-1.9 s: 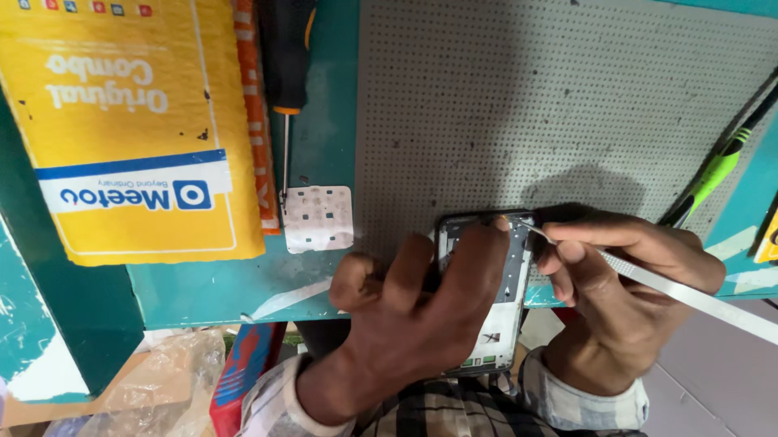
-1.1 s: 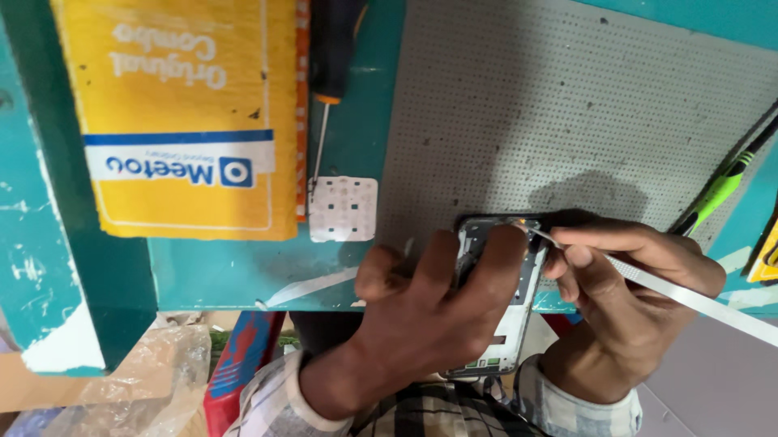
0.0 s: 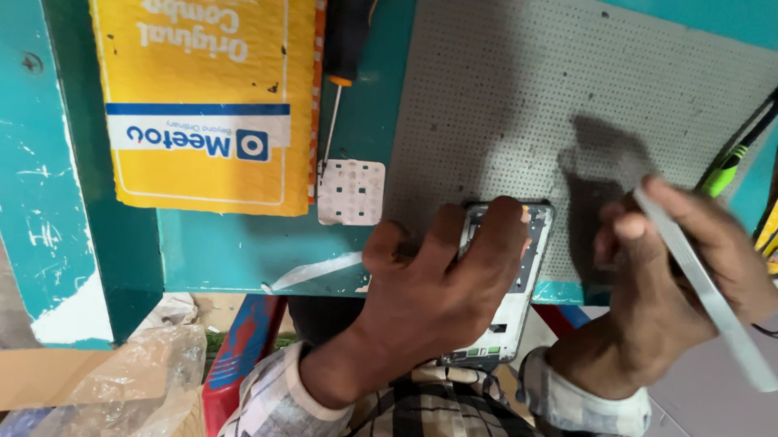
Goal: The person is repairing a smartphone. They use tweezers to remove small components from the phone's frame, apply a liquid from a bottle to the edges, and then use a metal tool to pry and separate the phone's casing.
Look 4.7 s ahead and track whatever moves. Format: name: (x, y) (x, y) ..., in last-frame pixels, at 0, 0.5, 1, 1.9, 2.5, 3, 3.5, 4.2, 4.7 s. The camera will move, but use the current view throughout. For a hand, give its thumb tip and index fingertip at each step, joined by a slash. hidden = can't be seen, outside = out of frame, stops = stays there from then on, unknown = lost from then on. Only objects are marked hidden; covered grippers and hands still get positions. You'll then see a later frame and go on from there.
silver metal tweezers: (698, 277) (627, 151) stops
left hand: (506, 243)/(502, 228) (495, 247)/(505, 229) (504, 229)/(520, 211) (502, 215)/(517, 204) (486, 213)/(520, 193) (499, 214)/(523, 195) stops
right hand: (620, 209)/(646, 184) (653, 171)/(619, 116) (522, 233)/(534, 219) (535, 224)/(538, 219) (541, 226)/(546, 225) (534, 217)/(537, 211) (536, 222)/(542, 216) (526, 229)/(536, 210) (521, 241)/(536, 223)

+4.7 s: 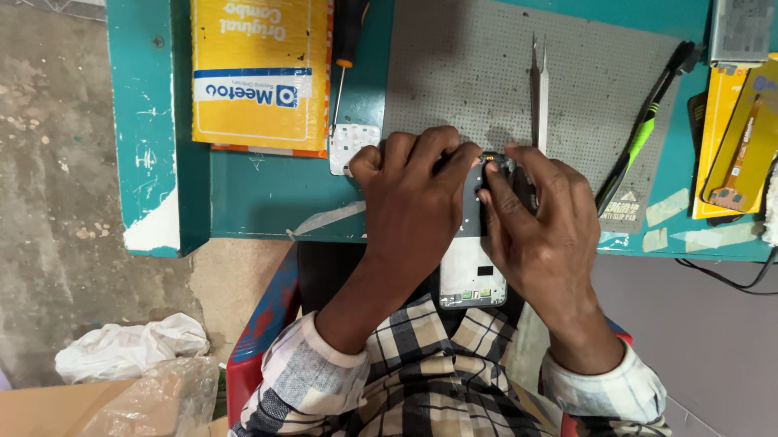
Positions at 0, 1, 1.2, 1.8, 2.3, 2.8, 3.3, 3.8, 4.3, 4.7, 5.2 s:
left hand: (464, 169)/(475, 149) (461, 173)/(476, 147) (458, 173)/(475, 149) (479, 164)/(474, 150) (481, 158)/(476, 152) (481, 156)/(474, 151) (473, 157)/(477, 153) (479, 161)/(478, 153) (473, 157)/(474, 147) stops
right hand: (484, 191)/(489, 167) (483, 178)/(494, 169) (484, 179)/(488, 161) (489, 189)/(502, 162) (494, 171)/(499, 155) (484, 173)/(497, 162) (489, 176)/(496, 162) (492, 172)/(496, 161) (494, 171)/(489, 163) (485, 168)/(491, 157) (492, 162)/(492, 155)

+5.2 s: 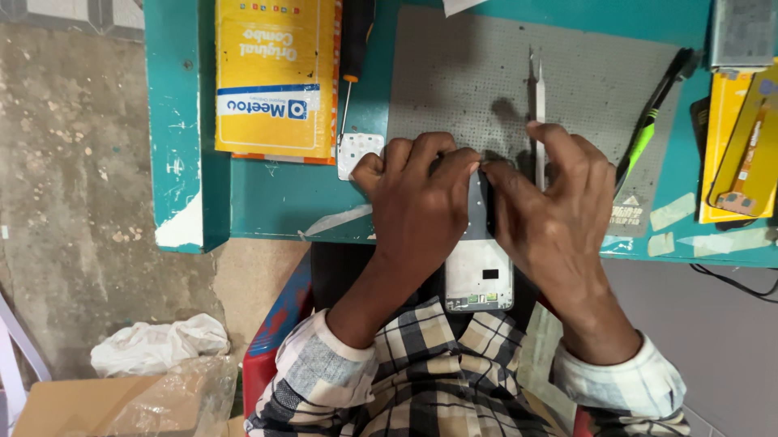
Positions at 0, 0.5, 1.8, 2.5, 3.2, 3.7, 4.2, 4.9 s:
opened smartphone frame: (480, 235) (486, 245) (529, 265) (587, 406) (592, 406) (590, 393) (585, 389) (586, 373)
left hand: (472, 165)/(474, 157) (480, 170)/(485, 160) (511, 223)/(526, 206) (584, 376)/(620, 385) (606, 395)/(628, 383) (594, 380)/(624, 378) (583, 367)/(615, 364) (575, 356)/(620, 370)
right hand: (495, 174)/(494, 167) (498, 180)/(499, 161) (528, 241)/(547, 181) (616, 345)/(599, 322) (616, 342)/(610, 324) (609, 338)/(595, 324) (606, 344)/(586, 321) (603, 345)/(588, 326)

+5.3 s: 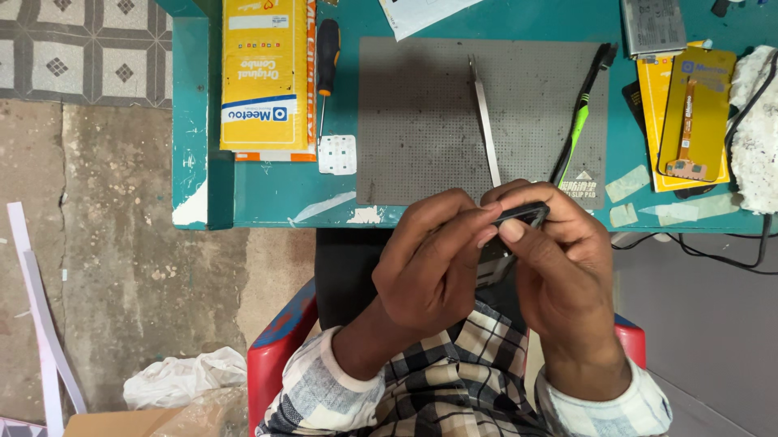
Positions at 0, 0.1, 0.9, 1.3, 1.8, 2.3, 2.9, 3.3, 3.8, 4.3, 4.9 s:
opened smartphone frame: (496, 246) (494, 246) (493, 244) (489, 245) (489, 241) (492, 236) (491, 233) (487, 234) (484, 233) (476, 233) (474, 243)
left hand: (486, 227)/(491, 204) (482, 226)/(487, 203) (485, 226)/(491, 205) (483, 224)/(481, 201) (485, 216)/(480, 189) (494, 217)/(486, 196) (482, 216)/(489, 194) (474, 212)/(483, 190) (478, 212)/(477, 188) (474, 206)/(471, 180) (467, 203)/(467, 172)
right hand: (511, 228)/(499, 208) (509, 227)/(496, 208) (509, 232)/(499, 211) (493, 230)/(495, 209) (494, 228)/(493, 200) (512, 218)/(495, 203) (500, 215)/(491, 209) (503, 207)/(492, 196) (493, 213)/(494, 201) (489, 206)/(488, 195) (497, 201)/(486, 184)

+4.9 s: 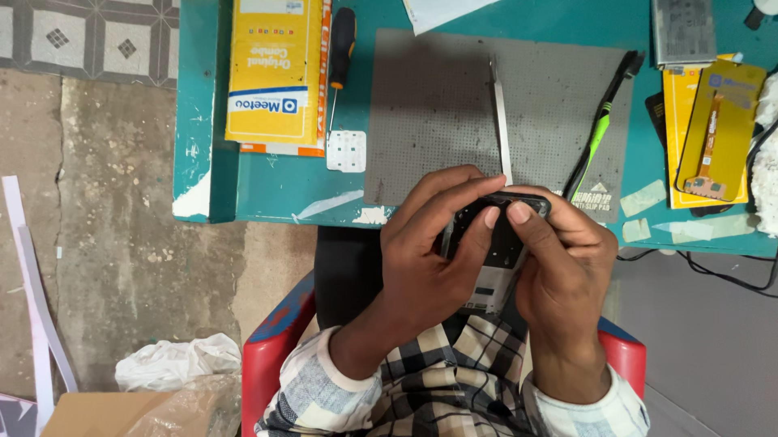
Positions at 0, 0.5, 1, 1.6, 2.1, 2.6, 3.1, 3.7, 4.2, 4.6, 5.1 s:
opened smartphone frame: (496, 251) (489, 287) (480, 206) (475, 191) (484, 224) (487, 241) (486, 250) (503, 260) (505, 260) (506, 255) (505, 250)
left hand: (493, 210)/(497, 178) (485, 249)/(480, 208) (456, 174)/(455, 140) (454, 162)/(450, 131) (510, 210)/(487, 160) (514, 231)/(495, 190) (509, 225)/(500, 193) (525, 225)/(515, 161) (529, 229)/(520, 167) (531, 220)/(517, 163) (526, 218)/(514, 161)
right hand: (522, 208)/(510, 189) (519, 238)/(507, 223) (513, 157)/(496, 133) (488, 195)/(488, 170) (495, 241)/(507, 213) (498, 258)/(510, 227) (510, 261)/(513, 229) (542, 219)/(549, 196) (546, 224)/(560, 188) (547, 214)/(557, 181) (544, 211)/(555, 176)

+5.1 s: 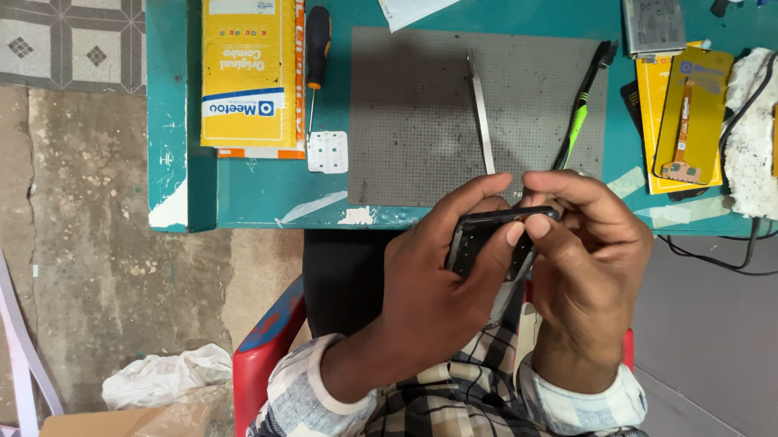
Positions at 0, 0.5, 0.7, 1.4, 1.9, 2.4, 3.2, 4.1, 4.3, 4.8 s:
opened smartphone frame: (497, 262) (497, 259) (495, 258) (497, 260) (497, 267) (494, 265) (495, 250) (482, 231) (477, 231) (465, 250)
left hand: (517, 232)/(502, 177) (516, 234)/(505, 177) (516, 239)/(506, 176) (510, 245)/(503, 184) (501, 237)/(501, 199) (498, 233)/(505, 211) (494, 240)/(499, 218) (478, 220)/(486, 199) (474, 218)/(481, 197) (448, 212)/(464, 191)
right hand: (532, 220)/(542, 187) (534, 231)/(527, 176) (534, 234)/(528, 175) (529, 239)/(529, 178) (519, 233)/(531, 176) (517, 232)/(531, 176) (511, 241)/(512, 218) (505, 223)/(498, 194) (503, 218)/(493, 187) (488, 224)/(501, 180)

